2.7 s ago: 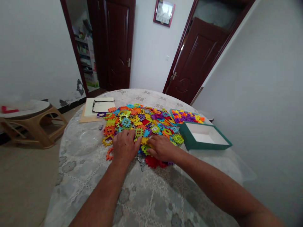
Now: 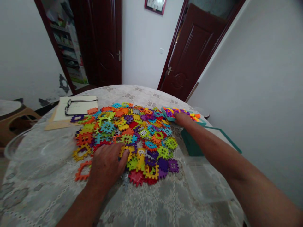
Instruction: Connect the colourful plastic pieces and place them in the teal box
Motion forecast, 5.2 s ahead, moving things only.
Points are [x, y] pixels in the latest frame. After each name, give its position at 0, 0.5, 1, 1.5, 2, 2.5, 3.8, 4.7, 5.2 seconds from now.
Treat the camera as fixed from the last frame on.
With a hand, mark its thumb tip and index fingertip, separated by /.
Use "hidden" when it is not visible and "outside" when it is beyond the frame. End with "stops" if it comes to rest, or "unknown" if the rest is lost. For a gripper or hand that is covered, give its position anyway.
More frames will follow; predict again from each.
shallow teal box lid: [183, 117] [180, 113] [174, 120] [163, 132] [150, 136] [132, 127] [166, 112] [188, 117] [190, 120]
bunch of colourful ribbed plastic blocks: [181, 114] [178, 110] [173, 115] [165, 122] [147, 127] [129, 129] [131, 130] stops
left hand: [127, 151]/[124, 146] [126, 150]/[124, 146] [125, 148]/[123, 145] [125, 146]/[122, 136] [130, 150]/[125, 137] [118, 143]/[106, 132] [120, 144]/[114, 136] [122, 145]/[116, 138] [122, 146]/[117, 139]

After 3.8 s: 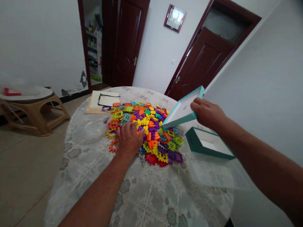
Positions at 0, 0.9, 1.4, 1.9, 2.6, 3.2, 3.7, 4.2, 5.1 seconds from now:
shallow teal box lid: [184, 108] [194, 121] [195, 123] [192, 121] stops
deep teal box: [210, 143] [210, 143] [210, 143] [204, 141] [199, 139] [201, 139] [206, 139] stops
round clear plastic bowl: [87, 131] [87, 131] [87, 131] [87, 131] [87, 131] [87, 131] hidden hidden [92, 122]
right hand: [198, 111]/[194, 112] [194, 123]/[196, 125] [202, 133]/[197, 131] [198, 133]/[194, 132] [189, 126]/[189, 127] [193, 129]/[189, 125] [214, 183]/[205, 164] [206, 178]/[199, 173] [206, 181]/[203, 181]

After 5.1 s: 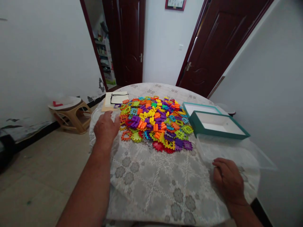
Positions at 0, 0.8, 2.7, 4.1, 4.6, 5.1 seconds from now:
round clear plastic bowl: [105, 117] [128, 114] [255, 148] stops
rectangular clear plastic container: [232, 153] [232, 153] [232, 153] [232, 153] [232, 153] [223, 149]
left hand: [118, 116]/[112, 112] [132, 131]/[131, 128] [137, 144]/[133, 127] unknown
right hand: [216, 166]/[213, 165] [219, 166]/[216, 157] [181, 163]/[179, 153] [210, 160]/[213, 156] [216, 161]/[221, 155] [229, 143]/[229, 140]

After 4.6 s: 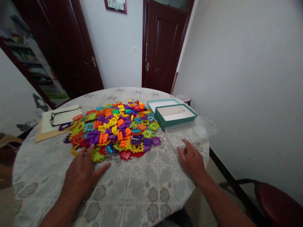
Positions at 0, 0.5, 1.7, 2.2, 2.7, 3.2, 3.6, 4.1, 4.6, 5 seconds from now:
pile of colourful plastic gear pieces: [115, 129] [115, 129] [115, 129] [117, 123] [116, 121] [109, 122] [112, 125] stops
bunch of colourful ribbed plastic blocks: [114, 125] [114, 125] [114, 125] [120, 116] [119, 113] [114, 113] [119, 110] [121, 113] stops
left hand: [107, 160]/[94, 145] [107, 161]/[95, 144] [111, 158]/[97, 141] [123, 140]/[117, 127] [128, 131]/[125, 123] [118, 129]/[117, 131] [109, 127]/[98, 123] [121, 133]/[117, 127] [131, 142]/[132, 131] [131, 149]/[133, 138]
right hand: [180, 148]/[183, 141] [188, 128]/[188, 125] [164, 134]/[164, 129] [132, 146]/[136, 129] [134, 124]/[136, 114] unknown

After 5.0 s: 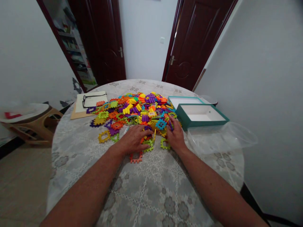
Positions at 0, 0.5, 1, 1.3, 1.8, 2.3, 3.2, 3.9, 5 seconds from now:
small stack of flat plastic gear pieces: hidden hidden hidden hidden hidden [157, 138] [156, 139] [153, 136] [160, 144]
left hand: [148, 145]/[152, 134] [138, 127]/[140, 118] [140, 126]/[144, 117] [143, 126]/[146, 122] [154, 140]/[157, 130] [149, 137]/[150, 134] [149, 142]/[151, 141] [147, 136]/[148, 135] [153, 149]/[154, 150]
right hand: [168, 126]/[168, 117] [153, 145]/[148, 133] [165, 128]/[164, 121] [168, 125]/[167, 122] [163, 139]/[163, 139] [161, 147]/[161, 137] [162, 143]/[156, 135] [164, 139]/[165, 143] [169, 142]/[166, 138]

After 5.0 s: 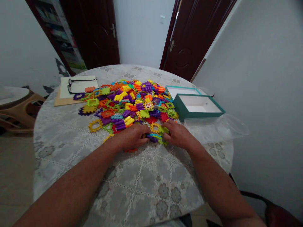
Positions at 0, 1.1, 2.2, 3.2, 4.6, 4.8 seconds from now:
left hand: [148, 139]/[149, 140] [148, 142]/[154, 137] [150, 141]/[151, 137] [147, 141]/[157, 127] [148, 139]/[158, 133] [150, 135]/[156, 130]
right hand: [165, 133]/[162, 128] [156, 138]/[154, 142] [162, 131]/[161, 133] [159, 143]/[152, 138] [153, 143]/[151, 137] [157, 140]/[155, 135]

